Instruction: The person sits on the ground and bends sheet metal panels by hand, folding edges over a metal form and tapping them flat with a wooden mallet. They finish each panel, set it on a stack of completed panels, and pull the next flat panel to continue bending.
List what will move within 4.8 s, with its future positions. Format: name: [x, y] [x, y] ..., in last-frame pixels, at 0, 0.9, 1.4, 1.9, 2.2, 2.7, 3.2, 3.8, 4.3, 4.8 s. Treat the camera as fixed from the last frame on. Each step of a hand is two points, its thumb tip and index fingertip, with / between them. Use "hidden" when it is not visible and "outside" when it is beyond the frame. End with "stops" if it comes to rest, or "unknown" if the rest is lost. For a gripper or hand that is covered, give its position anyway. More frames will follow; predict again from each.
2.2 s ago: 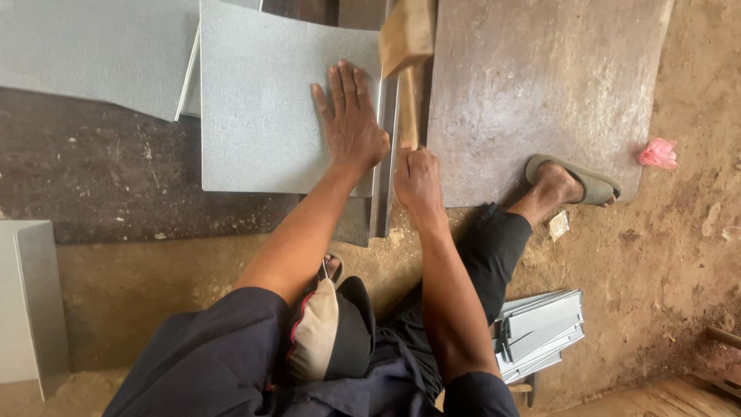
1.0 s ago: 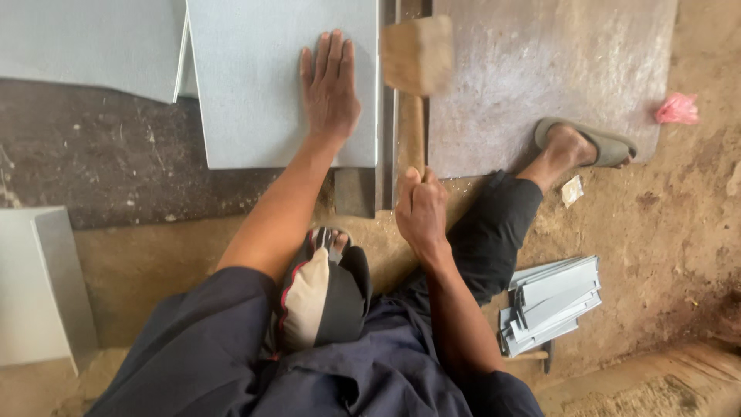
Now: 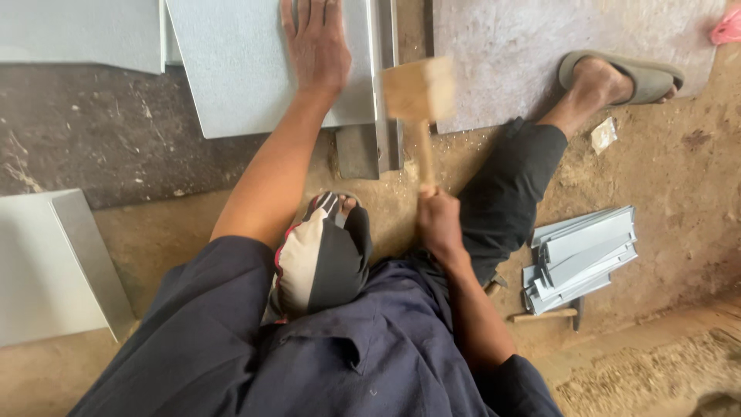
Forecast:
wooden mallet: [419, 111] [452, 132] stops
galvanized sheet metal panel: [215, 20] outside outside outside outside [18, 276] stops
galvanized sheet metal panel: [79, 30] [79, 30] [79, 30] [79, 30] [79, 30] [79, 30] [79, 30] [247, 35] [287, 66] [288, 71]
right hand: [427, 186]/[421, 203] [446, 170]/[448, 162] [426, 178]/[424, 176] [429, 184]/[425, 183] [428, 184]/[424, 183] [437, 189]/[432, 189] [441, 206]/[434, 206] [335, 122]/[333, 124] [391, 127]/[381, 135] [385, 131]/[381, 137]

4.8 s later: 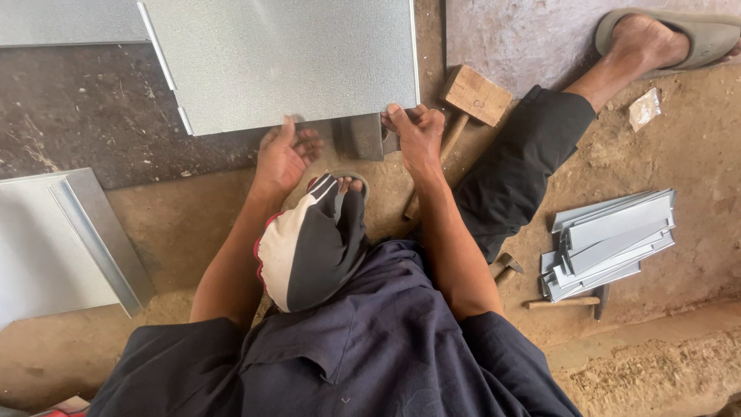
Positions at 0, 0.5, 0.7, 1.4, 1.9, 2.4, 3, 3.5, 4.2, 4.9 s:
wooden mallet: [470, 108] [470, 108] [470, 108] [470, 108] [470, 108] [470, 108] [470, 108] [470, 108] [460, 98] [466, 92]
galvanized sheet metal panel: [287, 42] [276, 16] [277, 14] [278, 16] [279, 20] [279, 23] [275, 18] [263, 23] [262, 12] [268, 42]
left hand: [290, 122]/[305, 126] [379, 40]/outside [404, 19]/outside [404, 26]/outside [396, 30]/outside [367, 22]/outside [354, 15]/outside [355, 8]/outside [320, 58]/[370, 18] [366, 54]/[370, 30]
right hand: [393, 106]/[390, 112] [393, 99]/[390, 104] [393, 98]/[390, 102] [393, 103]/[390, 107] [407, 23]/outside outside [393, 6]/outside outside [443, 149]/[431, 172] [441, 161]/[424, 183]

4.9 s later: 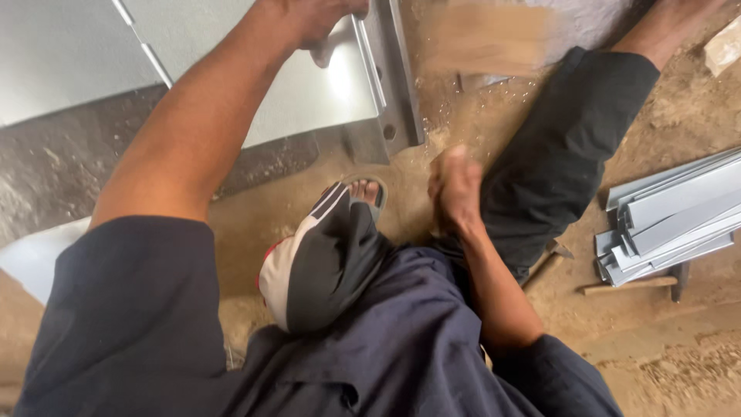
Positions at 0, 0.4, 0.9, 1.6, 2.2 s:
wooden mallet: [478, 67] [458, 99] [473, 97] [427, 65] [456, 5]
galvanized sheet metal panel: [261, 56] [248, 39] [246, 39] [247, 35] [249, 32]
left hand: [360, 46]/[363, 17] [322, 55]/[365, 11] [317, 56]/[358, 11] [317, 56]/[360, 9] [390, 42]/outside
right hand: [460, 147]/[445, 173] [456, 170]/[440, 198] [463, 167]/[443, 191] [436, 138]/[431, 166] [460, 93]/[439, 119]

